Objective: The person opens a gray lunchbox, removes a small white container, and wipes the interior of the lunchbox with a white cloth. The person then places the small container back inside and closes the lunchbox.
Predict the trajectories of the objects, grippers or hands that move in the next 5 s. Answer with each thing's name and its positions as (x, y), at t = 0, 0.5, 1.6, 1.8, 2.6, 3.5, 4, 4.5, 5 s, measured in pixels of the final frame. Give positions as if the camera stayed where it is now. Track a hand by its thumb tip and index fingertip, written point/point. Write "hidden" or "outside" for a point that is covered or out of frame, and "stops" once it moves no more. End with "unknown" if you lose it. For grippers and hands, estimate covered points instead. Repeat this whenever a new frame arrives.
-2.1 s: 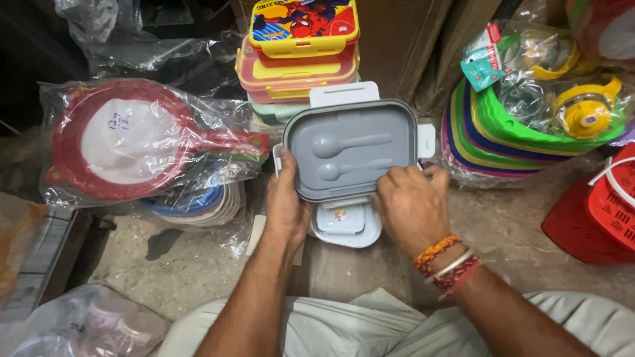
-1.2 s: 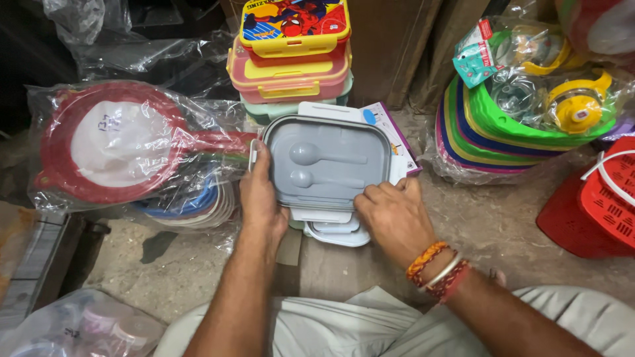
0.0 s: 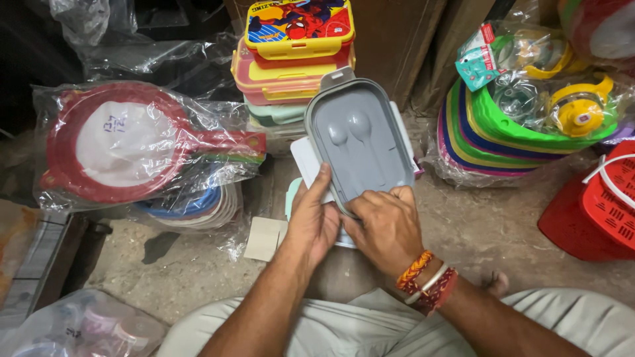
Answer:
gray lunchbox lid with white clips: (359, 147) (349, 142) (355, 165) (364, 173) (375, 183) (378, 192) (377, 190) (381, 200) (381, 201)
left hand: (323, 167)/(334, 157) (306, 166)/(333, 169) (302, 156)/(321, 160) (312, 158)/(329, 163) (322, 164)/(342, 171) (318, 168)/(343, 171) (315, 165)/(339, 172) (313, 162)/(342, 176) (309, 162)/(342, 175)
right hand: (345, 220)/(349, 212) (333, 226)/(331, 211) (329, 257)/(327, 196) (343, 219)/(357, 161) (337, 207)/(357, 151) (358, 182)/(354, 155) (362, 194)/(343, 166) (377, 176)/(368, 144) (375, 186)/(364, 148)

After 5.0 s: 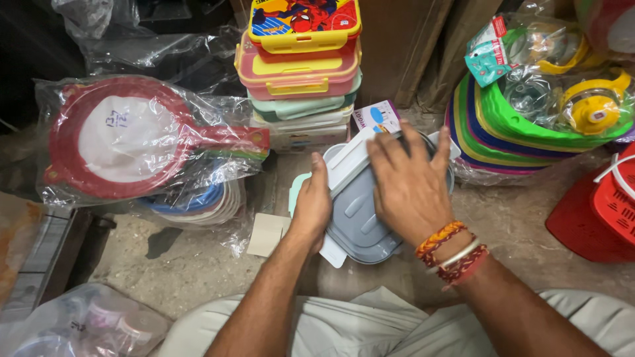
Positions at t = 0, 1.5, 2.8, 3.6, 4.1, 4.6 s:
gray lunchbox lid with white clips: (387, 196) (374, 172) (357, 164) (384, 134) (382, 139) (353, 131)
left hand: (314, 157)/(347, 170) (325, 157)/(337, 164) (306, 145)/(323, 150) (348, 172)/(365, 164) (318, 149)/(340, 158) (288, 140)/(314, 142)
right hand: (381, 181)/(370, 142) (332, 232)/(344, 228) (369, 225)/(367, 227) (357, 197)/(359, 188) (365, 199)/(351, 179) (382, 190)/(386, 181)

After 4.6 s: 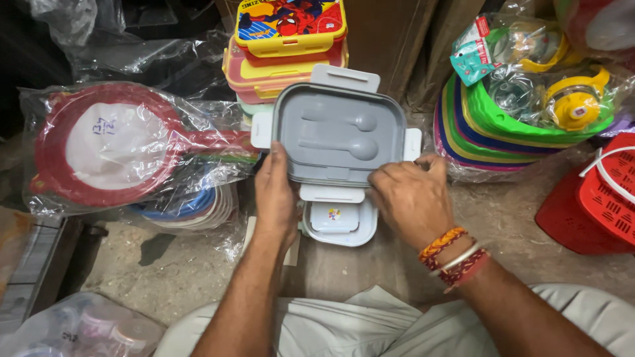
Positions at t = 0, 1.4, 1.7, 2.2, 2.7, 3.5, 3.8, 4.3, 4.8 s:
gray lunchbox lid with white clips: (339, 135) (330, 136) (334, 132) (324, 133) (329, 136) (350, 166) (363, 181) (370, 196) (367, 198)
left hand: (275, 145)/(302, 146) (303, 167)/(316, 159) (305, 162)/(322, 163) (297, 163)/(309, 154) (301, 172)/(309, 158) (317, 187)/(320, 171) (322, 195)/(328, 181) (324, 202)/(332, 184) (321, 201)/(329, 181)
right hand: (369, 192)/(373, 183) (388, 183)/(379, 166) (331, 227)/(306, 199) (345, 205)/(351, 204) (410, 142)/(431, 118) (415, 136)/(412, 123) (415, 130)/(403, 136) (397, 139)/(397, 153) (413, 135)/(396, 147)

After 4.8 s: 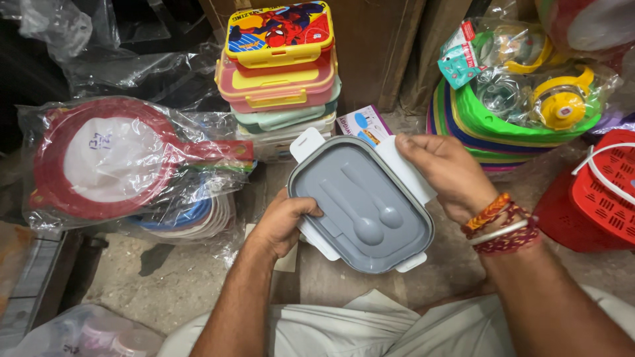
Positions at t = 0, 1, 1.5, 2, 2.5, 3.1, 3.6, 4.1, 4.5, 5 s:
gray lunchbox lid with white clips: (360, 204) (355, 159) (330, 165) (337, 171) (362, 188) (349, 198) (370, 177) (400, 140) (384, 133) (389, 131)
white lunchbox base: (325, 239) (325, 239) (325, 239) (325, 239) (325, 239) (325, 239) (325, 239) (325, 239) (325, 205) (317, 201)
left hand: (316, 209)/(323, 188) (291, 166)/(298, 176) (263, 173)/(295, 154) (278, 160)/(307, 153) (296, 165)/(338, 166) (275, 155)/(318, 157) (268, 157)/(299, 161) (292, 180)/(292, 182) (302, 204)/(296, 197) (298, 213)/(281, 201)
right hand: (403, 141)/(387, 154) (393, 156)/(389, 135) (392, 187)/(365, 167) (383, 227)/(347, 177) (339, 195)/(369, 138) (375, 178)/(390, 150) (403, 153)/(404, 143) (420, 137)/(446, 106) (403, 151)/(425, 119) (405, 153)/(443, 122)

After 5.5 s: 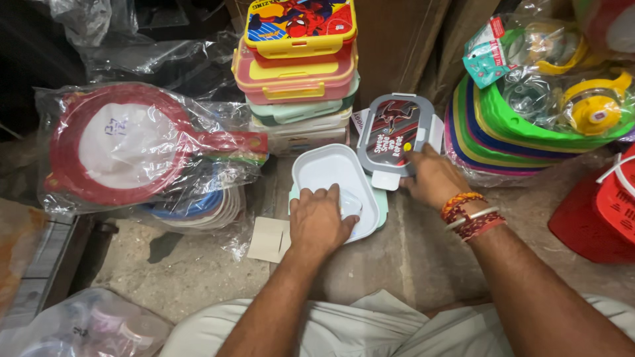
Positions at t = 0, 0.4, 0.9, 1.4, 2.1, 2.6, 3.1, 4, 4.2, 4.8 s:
small container with white lid: (343, 205) (340, 201) (347, 176) (342, 179) (326, 181) (327, 185) (332, 193) (324, 187) (322, 182) (352, 172)
left hand: (354, 221)/(335, 196) (354, 218)/(325, 173) (321, 163)/(341, 161) (308, 159)/(351, 157) (301, 160)/(339, 166) (303, 160)/(336, 167) (321, 159)/(353, 159) (307, 164)/(338, 160) (294, 160)/(329, 153) (338, 170)/(336, 151)
right hand: (402, 181)/(406, 152) (387, 177)/(391, 157) (371, 168)/(362, 158) (333, 212)/(344, 164) (289, 282)/(309, 197) (302, 259)/(323, 189) (309, 239)/(331, 167) (322, 230)/(319, 179) (330, 223)/(331, 196) (361, 182)/(357, 159)

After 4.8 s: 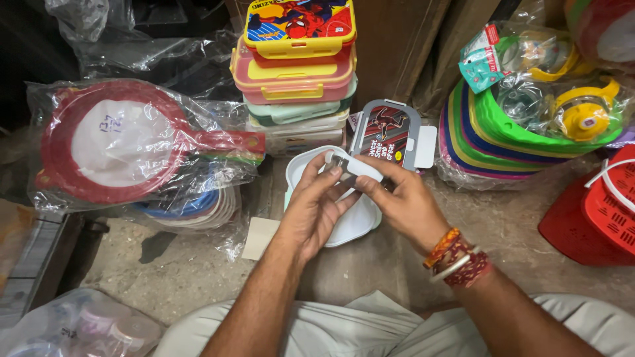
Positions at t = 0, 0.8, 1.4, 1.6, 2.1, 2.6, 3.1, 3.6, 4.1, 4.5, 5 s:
small container with white lid: (353, 171) (352, 176) (350, 177) (352, 173) (348, 173) (349, 175) (350, 184) (345, 186) (339, 187) (335, 177) (352, 175)
left hand: (335, 170)/(333, 151) (321, 162)/(338, 149) (348, 172)/(334, 151) (321, 164)/(323, 150) (313, 165)/(332, 163) (339, 176)/(339, 154) (341, 179)/(345, 160) (323, 166)/(333, 171) (304, 157)/(328, 167) (302, 159)/(336, 150) (347, 176)/(344, 163)
right hand: (358, 183)/(354, 159) (345, 205)/(355, 159) (350, 201)/(359, 163) (355, 192)/(358, 158) (361, 178)/(360, 158) (373, 174)/(372, 153) (365, 182)/(363, 156) (341, 217)/(351, 175) (340, 215)/(341, 173) (344, 199)/(343, 170) (380, 161)/(376, 149)

